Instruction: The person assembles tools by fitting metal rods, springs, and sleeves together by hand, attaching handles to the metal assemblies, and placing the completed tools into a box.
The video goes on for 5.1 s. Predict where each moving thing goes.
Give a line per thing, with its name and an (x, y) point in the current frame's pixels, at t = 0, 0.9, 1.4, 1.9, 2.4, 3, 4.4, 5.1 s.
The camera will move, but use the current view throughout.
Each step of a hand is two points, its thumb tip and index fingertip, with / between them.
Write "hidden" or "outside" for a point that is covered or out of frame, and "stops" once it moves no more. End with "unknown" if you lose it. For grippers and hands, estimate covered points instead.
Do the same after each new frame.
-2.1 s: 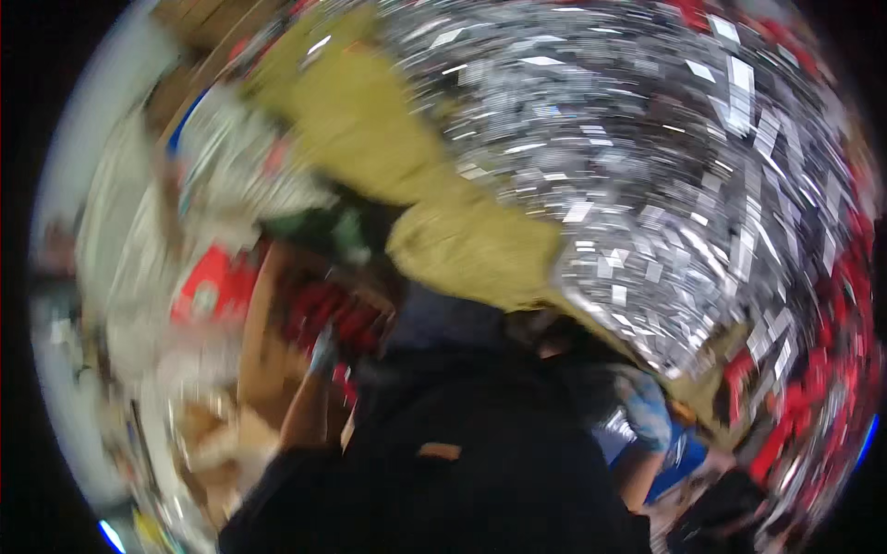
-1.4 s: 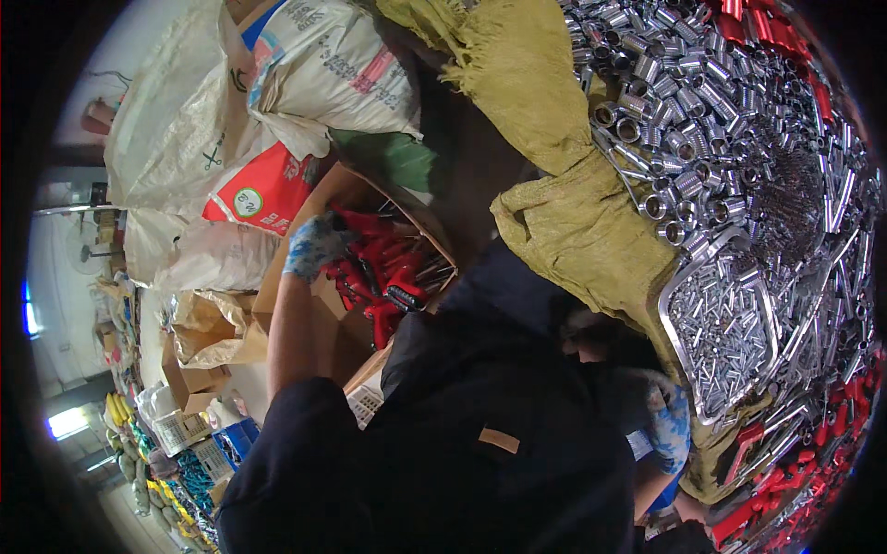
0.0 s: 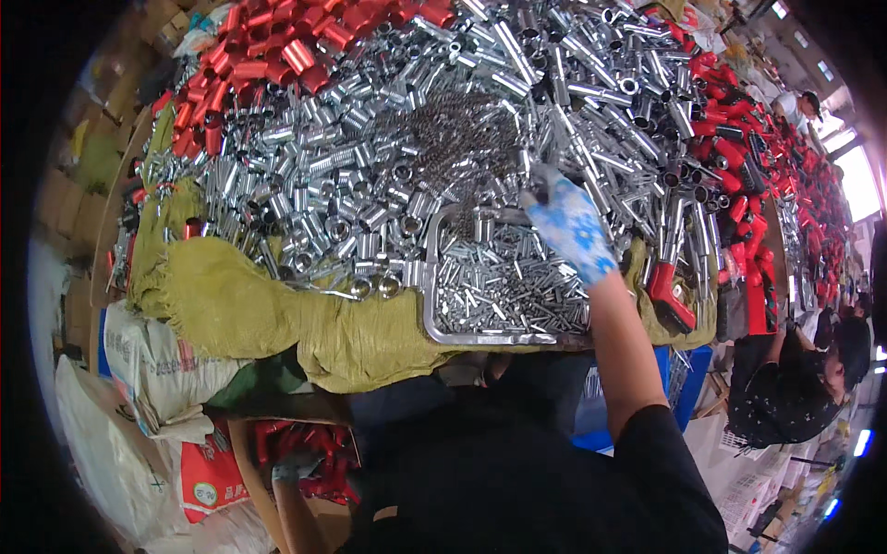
short steel inner sleeve: hidden hidden (479, 272) (476, 247) (458, 246) (469, 257) (409, 265) (506, 308)
left hand: (317, 420)/(321, 403) (494, 377)/(506, 345) (457, 261)/(458, 256) (490, 271)/(490, 276) (481, 264)/(480, 273) (482, 299)/(484, 281) (403, 255)/(380, 232) (517, 320)/(511, 283)
right hand: (529, 192)/(545, 173) (516, 174)/(531, 168) (476, 289)/(491, 271) (617, 155)/(647, 151) (687, 168)/(690, 157) (514, 117)/(516, 88) (538, 218)/(526, 217) (542, 325)/(526, 329)

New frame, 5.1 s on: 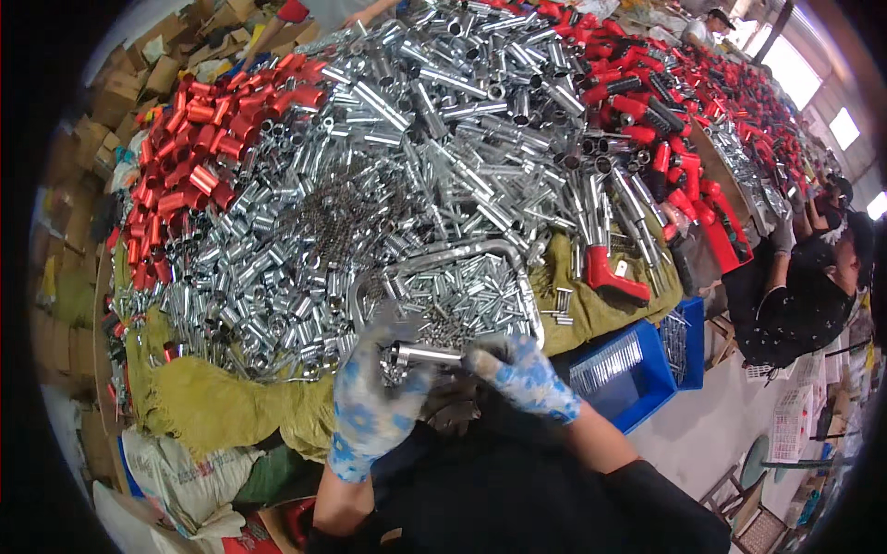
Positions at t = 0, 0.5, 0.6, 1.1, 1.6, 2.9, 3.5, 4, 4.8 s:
short steel inner sleeve: (427, 356) (420, 319) (418, 316) (384, 331) (423, 267) (475, 338) (419, 338) (422, 341) (524, 348)
thin steel rod: hidden hidden hidden hidden hidden hidden hidden (581, 373) (578, 338)
left hand: (432, 367)/(418, 335) (426, 343)/(419, 333) (421, 338)/(415, 329) (381, 350)/(379, 340) (439, 298)/(410, 271) (464, 354)/(461, 317) (439, 338)/(425, 335) (448, 338)/(428, 340) (542, 355)/(527, 343)
right hand: (468, 361)/(465, 365) (469, 232)/(482, 214) (467, 208)/(486, 192) (470, 300)/(464, 279) (483, 298)/(482, 274) (522, 346)/(508, 315) (593, 365)/(586, 366) (581, 376)/(579, 375) (582, 339)/(566, 335)

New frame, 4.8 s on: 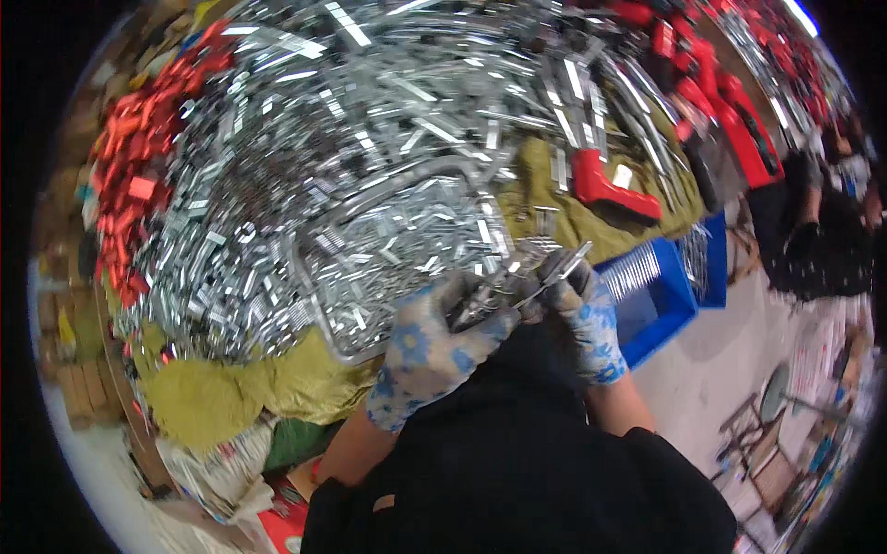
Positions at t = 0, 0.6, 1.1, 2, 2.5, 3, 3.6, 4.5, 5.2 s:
short steel inner sleeve: (478, 301) (369, 330) (373, 326) (385, 311) (393, 303) (408, 284) hidden hidden hidden
thin steel rod: (557, 276) (497, 237) (450, 260) (433, 262) hidden hidden hidden hidden hidden
long chrome outer tube: hidden hidden hidden hidden hidden hidden hidden (289, 34) (413, 166)
left hand: (501, 310)/(486, 291) (352, 357)/(355, 346) (363, 350)/(366, 346) (368, 338)/(372, 333) (370, 333)/(381, 334) (414, 309)/(419, 291) (425, 295)/(417, 277) (410, 290)/(411, 286) (399, 294)/(381, 269)
right hand: (560, 280)/(544, 269) (549, 196)/(542, 187) (480, 227)/(478, 214) (456, 234)/(455, 230) (422, 269)/(415, 262) (486, 183)/(486, 159) (174, 199)/(160, 169) (315, 26)/(320, 16) (447, 152)/(447, 140)

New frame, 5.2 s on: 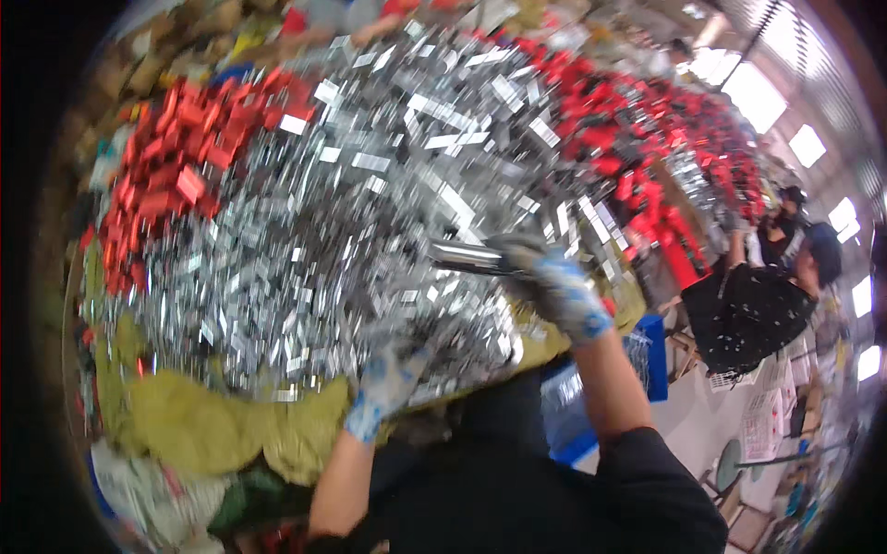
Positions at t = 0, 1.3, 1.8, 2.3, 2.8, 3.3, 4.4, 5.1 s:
long chrome outer tube: (474, 258) (449, 377) (414, 347) (392, 345) (403, 346) (403, 337) (480, 321) (464, 340)
left hand: (428, 356)/(403, 340) (410, 395)/(415, 373) (411, 379)/(409, 363) (390, 369)/(392, 353) (402, 372)/(381, 353) (408, 362)/(398, 350) (445, 424)/(440, 405) (419, 369)/(412, 343)
right hand: (506, 252)/(494, 246) (482, 341)/(474, 354) (450, 301)/(445, 294) (437, 320)/(447, 307) (424, 364)/(431, 357) (420, 334)/(403, 321) (505, 293)/(471, 292) (462, 314)/(440, 326)

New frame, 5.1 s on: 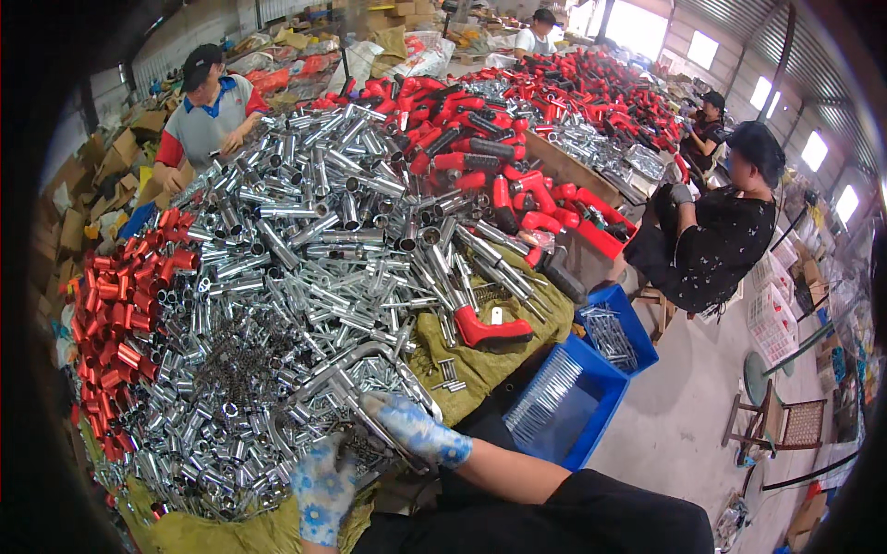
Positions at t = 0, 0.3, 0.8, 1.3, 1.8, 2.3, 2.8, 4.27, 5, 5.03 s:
long chrome outer tube: (380, 422) (379, 425) (371, 442) (359, 442) (364, 450) (376, 437) (370, 432) (384, 422) stops
left hand: (354, 459)/(340, 438) (341, 442)/(334, 431) (340, 438)/(329, 429) (340, 445)/(326, 446) (332, 440)/(330, 433) (352, 430)/(345, 427) (350, 429)/(334, 411) (361, 424)/(355, 416) (347, 448)/(339, 430) (347, 448)/(340, 429)
right hand: (364, 402)/(356, 416) (372, 400)/(357, 413) (358, 428)/(344, 407) (354, 439)/(333, 412) (355, 431)/(330, 418) (365, 416)/(345, 400) (365, 417)/(347, 396) (390, 395)/(361, 408) (370, 413)/(366, 384) (369, 415)/(364, 388)

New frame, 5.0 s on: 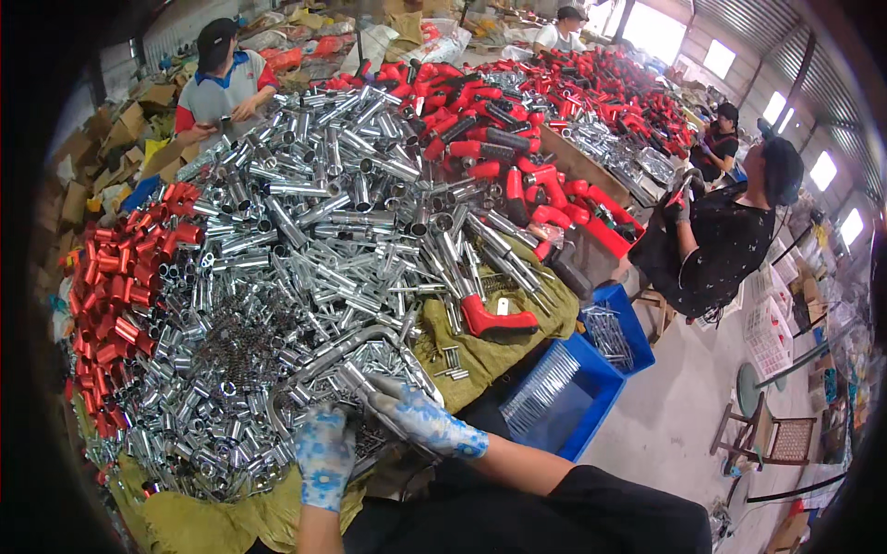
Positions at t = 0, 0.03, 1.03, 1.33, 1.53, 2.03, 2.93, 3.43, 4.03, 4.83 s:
long chrome outer tube: (387, 411) (387, 412) (385, 424) (378, 438) (390, 433) (392, 435) (383, 391) (399, 391) (403, 401) (397, 410)
left hand: (346, 433)/(339, 414) (346, 433)/(340, 414) (347, 419)/(338, 415) (351, 434)/(337, 427) (368, 439)/(355, 432) (374, 434)/(363, 398) (416, 454)/(402, 429) (370, 428)/(357, 418) (306, 417)/(270, 390) (232, 367)/(245, 377)
right hand: (373, 399)/(368, 369) (371, 401)/(367, 373) (379, 395)/(358, 418) (373, 407)/(350, 437) (391, 400)/(360, 431) (400, 403)/(365, 436) (392, 389)/(382, 383) (406, 356)/(383, 364) (402, 367)/(382, 378) (394, 380)/(367, 401)

